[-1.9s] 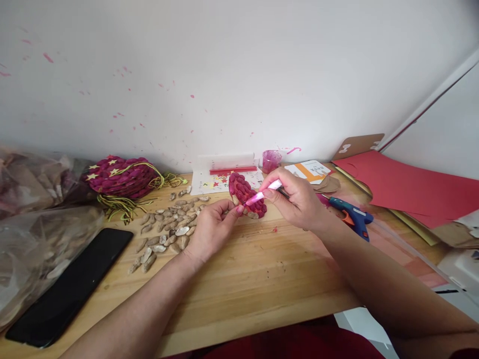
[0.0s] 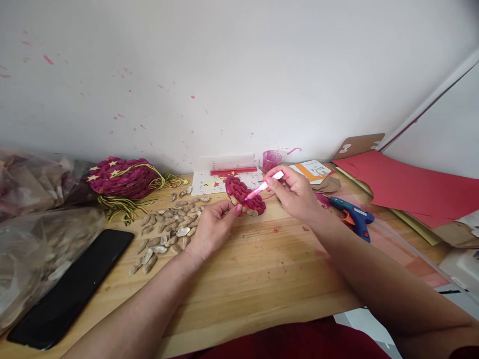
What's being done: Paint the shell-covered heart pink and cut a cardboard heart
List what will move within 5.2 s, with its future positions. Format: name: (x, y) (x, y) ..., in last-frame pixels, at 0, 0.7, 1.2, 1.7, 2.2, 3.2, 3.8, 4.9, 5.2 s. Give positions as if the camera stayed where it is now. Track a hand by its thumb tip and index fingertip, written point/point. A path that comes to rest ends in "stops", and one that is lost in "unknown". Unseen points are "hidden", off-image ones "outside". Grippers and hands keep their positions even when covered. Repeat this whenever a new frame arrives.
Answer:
pink shell-covered heart: (244, 193) (245, 194) (245, 197) (255, 204) (236, 183) (229, 173) (238, 178) (233, 178) (232, 179)
white-handled paintbrush: (265, 185) (266, 187) (263, 194) (268, 188) (279, 144) (288, 147) (280, 179) (281, 180) (274, 188)
left hand: (245, 205)/(235, 221) (246, 206)/(235, 221) (241, 200)/(239, 219) (247, 202)/(245, 221) (238, 198)/(238, 212) (234, 197)/(232, 219) (241, 200)/(241, 212) stops
right hand: (266, 177)/(267, 181) (266, 182)/(266, 185) (263, 191)/(262, 194) (272, 178)/(272, 182) (275, 145)/(277, 147) (289, 140)/(288, 143) (284, 172)/(283, 173) (286, 175)/(284, 175) (276, 185)/(274, 185)

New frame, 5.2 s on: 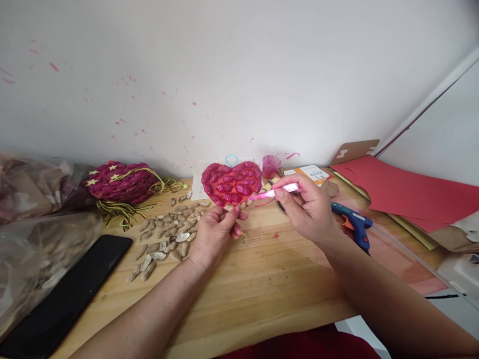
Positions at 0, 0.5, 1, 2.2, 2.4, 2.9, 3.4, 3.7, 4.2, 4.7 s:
white-handled paintbrush: (274, 192) (269, 197) (269, 199) (269, 194) (268, 198) (272, 193) (264, 204) (264, 202) (264, 202) (269, 196)
right hand: (276, 190)/(274, 190) (273, 197)/(271, 196) (273, 198)/(270, 198) (273, 195)/(270, 195) (272, 196)/(270, 197) (274, 194)/(271, 194) (266, 203)/(261, 205) (266, 201)/(262, 204) (265, 201)/(261, 202) (268, 198)/(265, 197)

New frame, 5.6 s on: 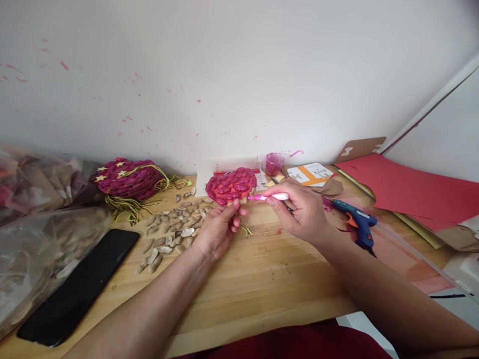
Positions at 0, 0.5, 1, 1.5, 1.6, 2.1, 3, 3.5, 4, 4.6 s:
white-handled paintbrush: (269, 197) (270, 196) (266, 199) (265, 200) (269, 197) (269, 198) (275, 188) (272, 190) (271, 191) (291, 146)
left hand: (244, 200)/(242, 206) (245, 201)/(241, 206) (246, 200)/(242, 204) (244, 198)/(241, 205) (243, 198)/(241, 204) (242, 198)/(240, 202) (232, 201)/(237, 206) (233, 202)/(237, 207) (242, 199)/(232, 209) (241, 198)/(232, 207)
right hand: (270, 197)/(265, 197) (271, 198)/(266, 197) (268, 201)/(261, 199) (270, 201)/(261, 199) (271, 200)/(263, 196) (271, 201)/(261, 197) (278, 190)/(273, 186) (278, 187)/(273, 186) (275, 189)/(270, 188) (288, 146)/(287, 147)

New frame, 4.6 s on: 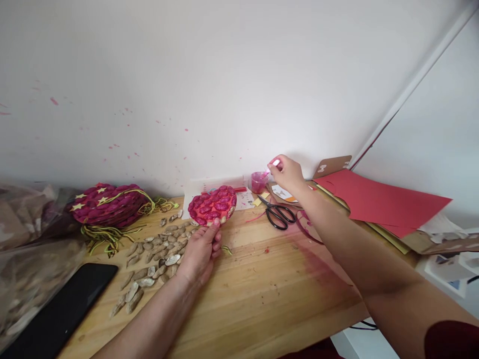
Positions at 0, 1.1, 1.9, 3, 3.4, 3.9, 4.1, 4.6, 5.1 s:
white-handled paintbrush: (272, 167) (266, 183) (255, 207) stops
right hand: (269, 166)/(269, 167) (268, 176)/(268, 177) (258, 204)/(257, 204) stops

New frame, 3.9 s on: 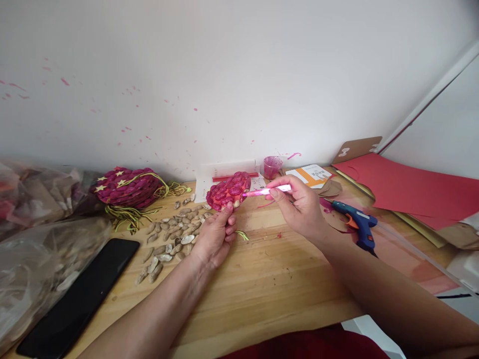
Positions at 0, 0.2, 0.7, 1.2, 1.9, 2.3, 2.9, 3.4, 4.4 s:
left hand: (238, 203)/(236, 209) (237, 202)/(235, 208) (234, 200)/(234, 207) (233, 199)/(235, 207) (234, 200)/(236, 207) (235, 201)/(236, 208) (235, 200)/(230, 220) stops

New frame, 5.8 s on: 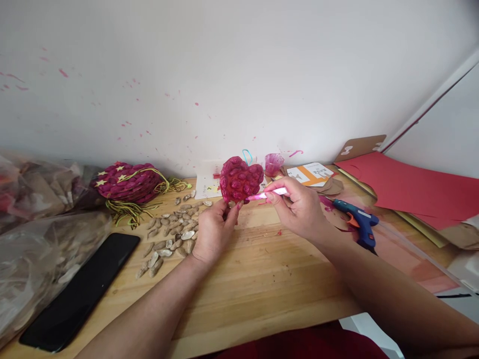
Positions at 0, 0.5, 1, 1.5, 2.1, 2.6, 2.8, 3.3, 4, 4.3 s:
pink shell-covered heart: (240, 179) (241, 180) (239, 180) (233, 181) (231, 180) stops
white-handled paintbrush: (266, 194) (269, 191) (273, 188) stops
right hand: (269, 193)/(268, 192) (271, 191)/(269, 191) (276, 187)/(273, 186) stops

